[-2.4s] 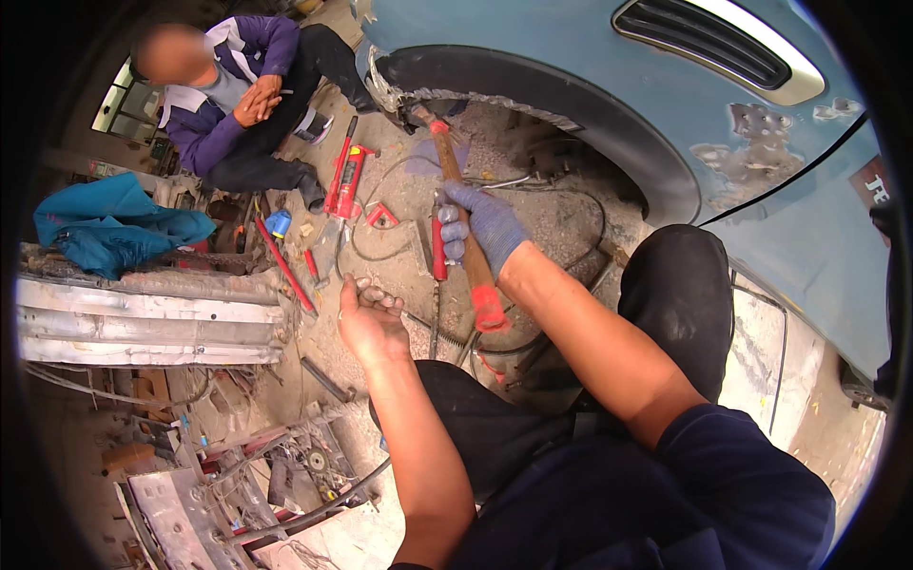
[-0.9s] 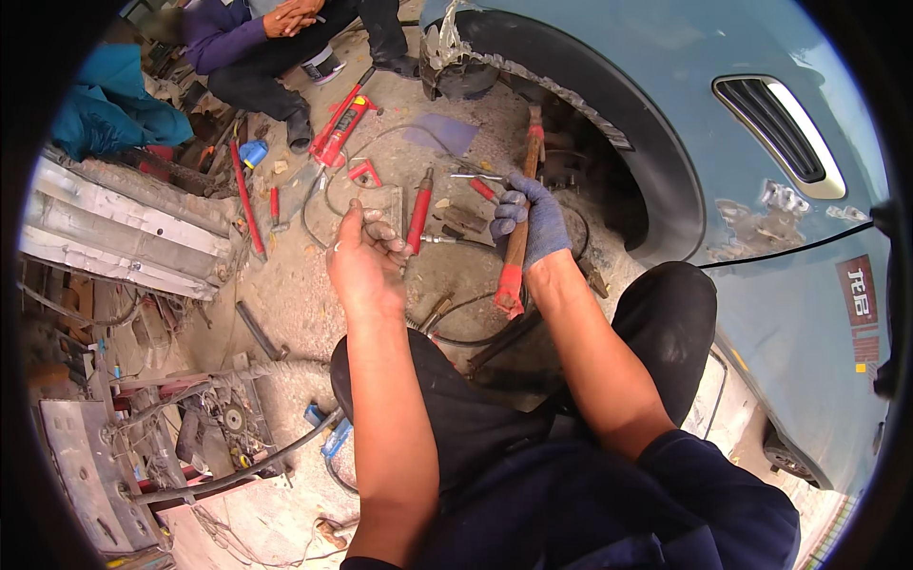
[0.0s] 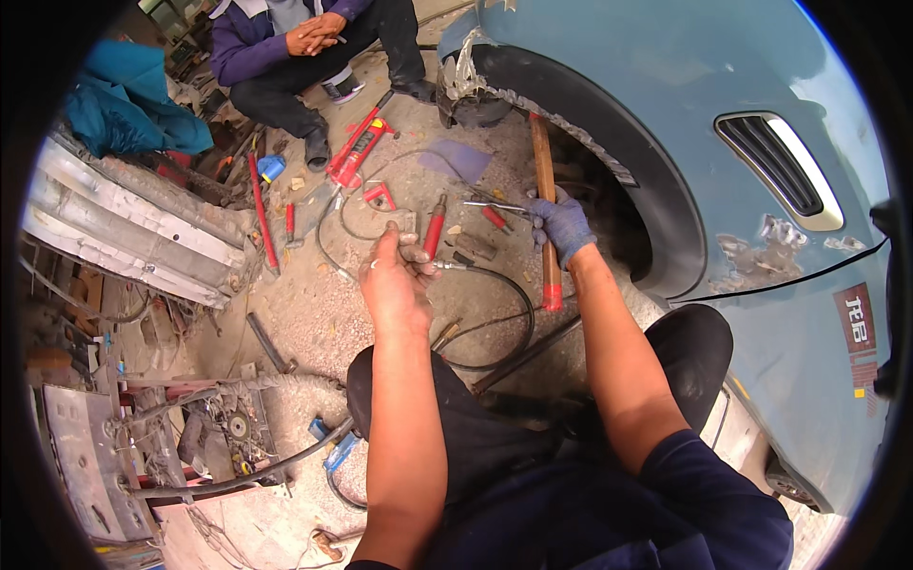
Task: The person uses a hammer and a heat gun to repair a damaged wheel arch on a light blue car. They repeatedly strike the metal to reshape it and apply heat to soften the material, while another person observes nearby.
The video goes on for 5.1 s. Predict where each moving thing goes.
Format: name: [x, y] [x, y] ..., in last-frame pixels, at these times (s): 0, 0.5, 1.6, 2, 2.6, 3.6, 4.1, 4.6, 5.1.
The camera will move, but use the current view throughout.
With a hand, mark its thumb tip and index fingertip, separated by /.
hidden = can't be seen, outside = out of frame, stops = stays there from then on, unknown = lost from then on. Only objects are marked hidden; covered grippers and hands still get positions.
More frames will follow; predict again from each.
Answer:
claw hammer with red-taped wooden handle: [546, 202] [533, 213] [458, 188] [470, 189] [474, 156] [513, 152] [528, 164] [528, 194] [527, 167]
left hand: [388, 226]/[407, 238] [399, 220]/[417, 230] [324, 270]/[348, 279] [335, 271]/[360, 281] [328, 280]/[352, 290] [316, 282]/[339, 287] [328, 282]/[351, 287] [326, 284]/[349, 287] [334, 278]/[358, 283]
right hand: [526, 199]/[529, 194] [519, 201]/[516, 204] [455, 160]/[451, 172] [500, 180]/[494, 183] [485, 127]/[469, 130] [515, 114]/[506, 127] [551, 144]/[528, 146] [535, 165]/[524, 177] [529, 139]/[520, 154]

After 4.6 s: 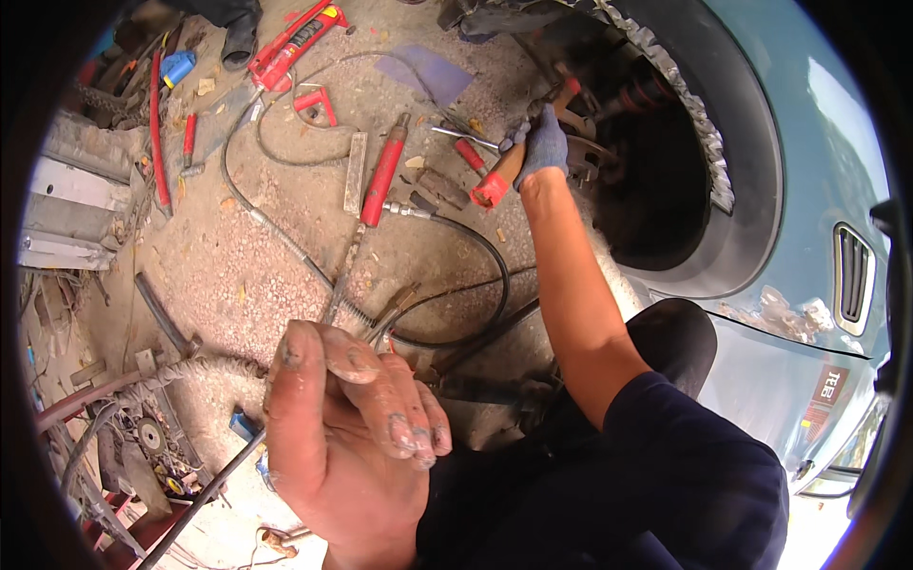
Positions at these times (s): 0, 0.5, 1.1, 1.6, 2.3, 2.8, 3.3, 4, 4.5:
claw hammer with red-taped wooden handle: [529, 138] [539, 106] [536, 134] [564, 113] [514, 180] [452, 260] [470, 254] stops
left hand: [276, 333]/[352, 360] [294, 317]/[371, 347] [321, 300]/[395, 333] [337, 283]/[402, 319] [368, 226]/[411, 257] [395, 187]/[410, 212] [581, 132]/[580, 179] outside outside
right hand: [547, 106]/[530, 117] [549, 74]/[535, 88] [555, 104]/[537, 113] [580, 75]/[563, 89] [517, 146]/[505, 168] [448, 256]/[456, 265] [487, 234]/[470, 249] [545, 83]/[504, 86] [486, 43]/[465, 37]

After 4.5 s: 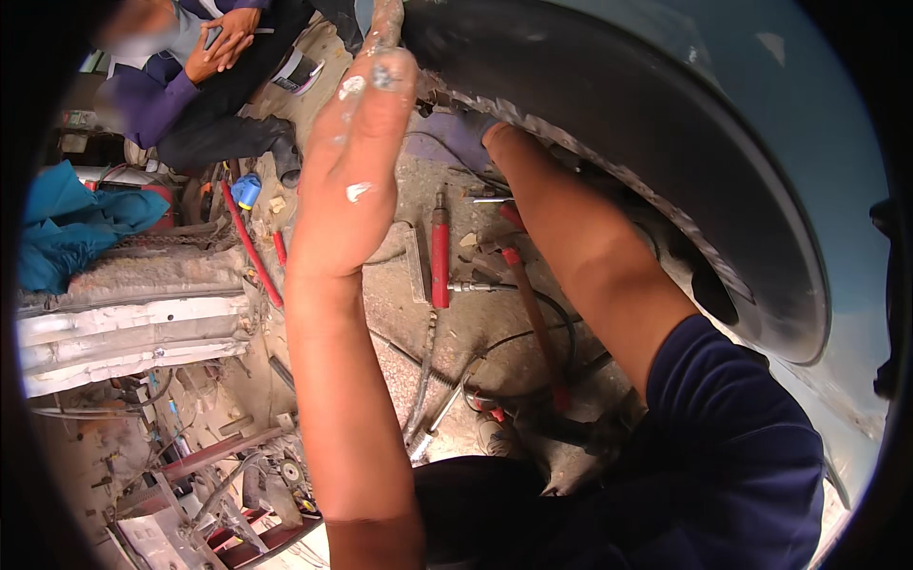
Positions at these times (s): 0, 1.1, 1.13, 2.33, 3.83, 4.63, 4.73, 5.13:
black plastic wheel arch liner: hidden [479, 103] [479, 102] [489, 98] [482, 91] [491, 100] [494, 100] [503, 106]
left hand: [407, 56]/[409, 41] [392, 139]/[405, 134] [405, 154]/[415, 151] [462, 103]/[448, 103] [441, 139]/[422, 124] [491, 127]/[472, 102] [491, 124]/[470, 98] [509, 137]/[494, 120]
right hand: [491, 88]/[470, 90] [510, 97]/[495, 92] [512, 98]/[497, 94] [527, 104]/[516, 114] [512, 72]/[520, 62] [537, 91]/[537, 94] [540, 92]/[540, 93] [555, 100]/[551, 100]

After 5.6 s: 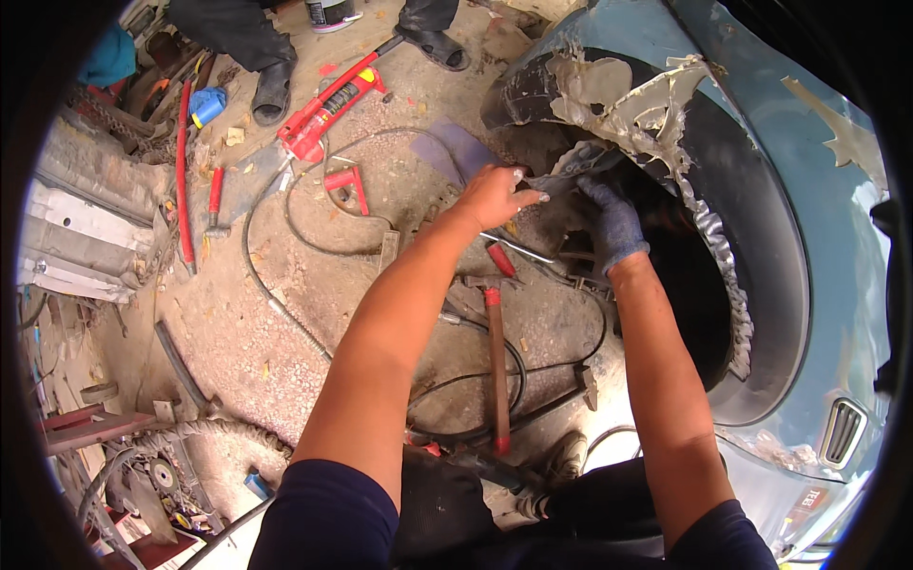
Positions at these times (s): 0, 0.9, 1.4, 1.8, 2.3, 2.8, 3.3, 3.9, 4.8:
claw hammer with red-taped wooden handle: [498, 359] [498, 359] [498, 359] [498, 359] [498, 359] [495, 368] [484, 361] [489, 330] [654, 477]
black plastic wheel arch liner: [571, 170] [541, 143] [556, 147] [558, 153] [560, 149] [560, 149] [560, 149] [560, 149] hidden
left hand: [543, 199]/[519, 184] [528, 152]/[491, 144] [517, 143]/[455, 107] [535, 138]/[506, 57] [518, 131]/[505, 66] [543, 122]/[484, 62] [570, 116]/[639, 25] [694, 67]/[676, 26] outside
right hand: [585, 182]/[580, 173] [559, 145]/[547, 140] [553, 133]/[535, 126] [556, 120]/[537, 116] [555, 183]/[545, 177] [487, 338]/[492, 334] [467, 363]/[465, 363] [467, 321]/[463, 325] [630, 466]/[633, 479]

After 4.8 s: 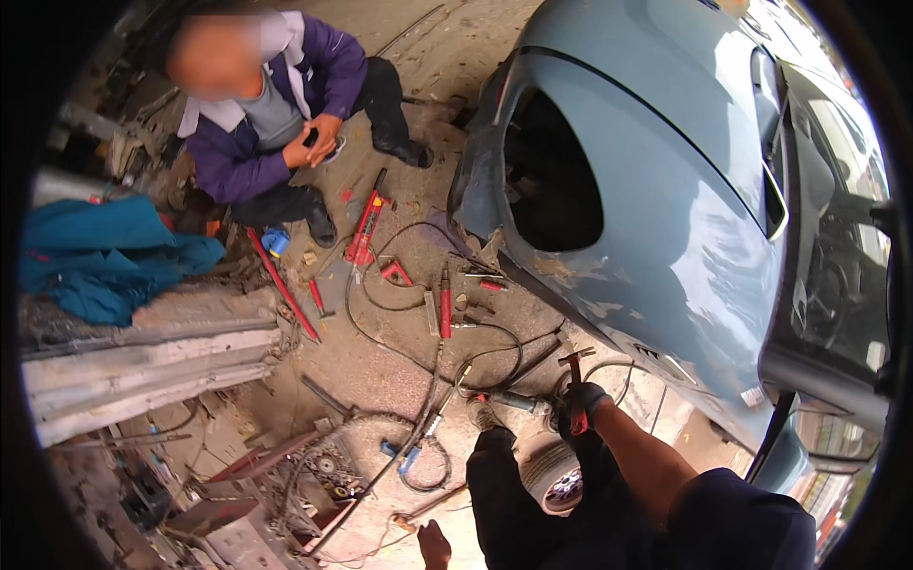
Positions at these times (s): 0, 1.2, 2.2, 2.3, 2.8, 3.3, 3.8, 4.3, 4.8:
claw hammer with red-taped wooden handle: [576, 388] [566, 409] [467, 313] [468, 311] [521, 426] [516, 363] [474, 323] [473, 333] [543, 433]
left hand: [433, 522]/[435, 523] [441, 315]/[435, 303] [530, 180]/[524, 186] [531, 180]/[526, 185] [528, 180]/[527, 179] [528, 179]/[520, 180] [526, 180]/[519, 178] [525, 178]/[523, 174] [525, 179]/[529, 168]
right hand: [566, 384]/[568, 390] [555, 402]/[555, 418] [456, 301]/[454, 311] [454, 301]/[455, 309] [519, 409]/[509, 411] [498, 360]/[496, 364] [457, 325]/[460, 329] [479, 328]/[475, 330] [536, 408]/[530, 413]

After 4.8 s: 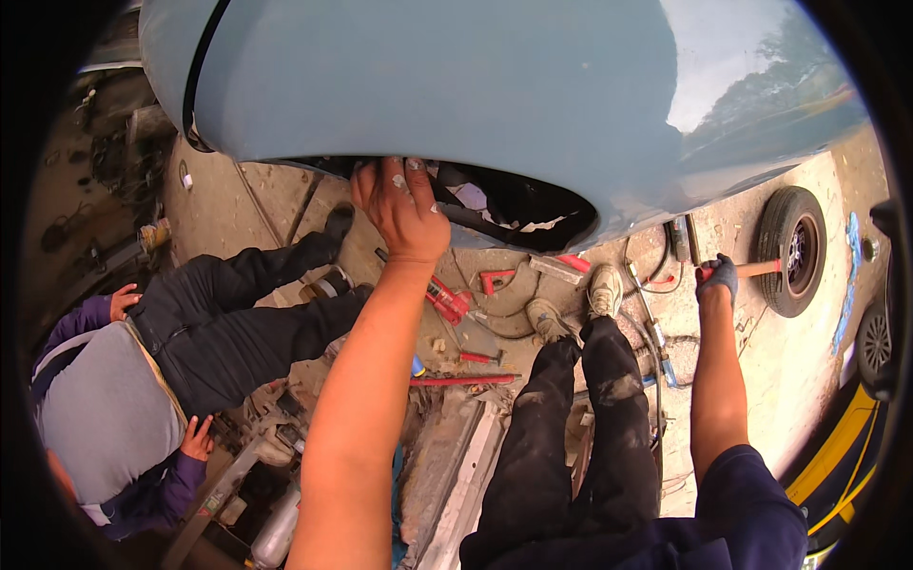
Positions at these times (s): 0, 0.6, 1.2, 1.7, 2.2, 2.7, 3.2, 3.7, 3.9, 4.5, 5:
claw hammer with red-taped wooden handle: [745, 271] [735, 242] [691, 246] [613, 264] [583, 303] [650, 265] [662, 269] [636, 280] [671, 271] [642, 282] [620, 268]
left hand: [420, 164]/[407, 144] [420, 174]/[408, 147] [420, 183]/[412, 157] [420, 179]/[414, 153] [425, 193]/[407, 165] [431, 197]/[412, 170] [422, 191]/[409, 163] [421, 181]/[412, 157] [427, 172]/[414, 149] [429, 163]/[419, 147] [425, 161]/[416, 150]
right hand: [717, 248]/[717, 262] [702, 239]/[705, 247] [674, 251]/[677, 252] [606, 276]/[611, 261] [569, 279]/[571, 265] [652, 229]/[652, 236] [650, 243]/[654, 246] [617, 274]/[622, 268] [658, 253]/[658, 254] [636, 306]/[635, 296] [625, 300]/[633, 290]

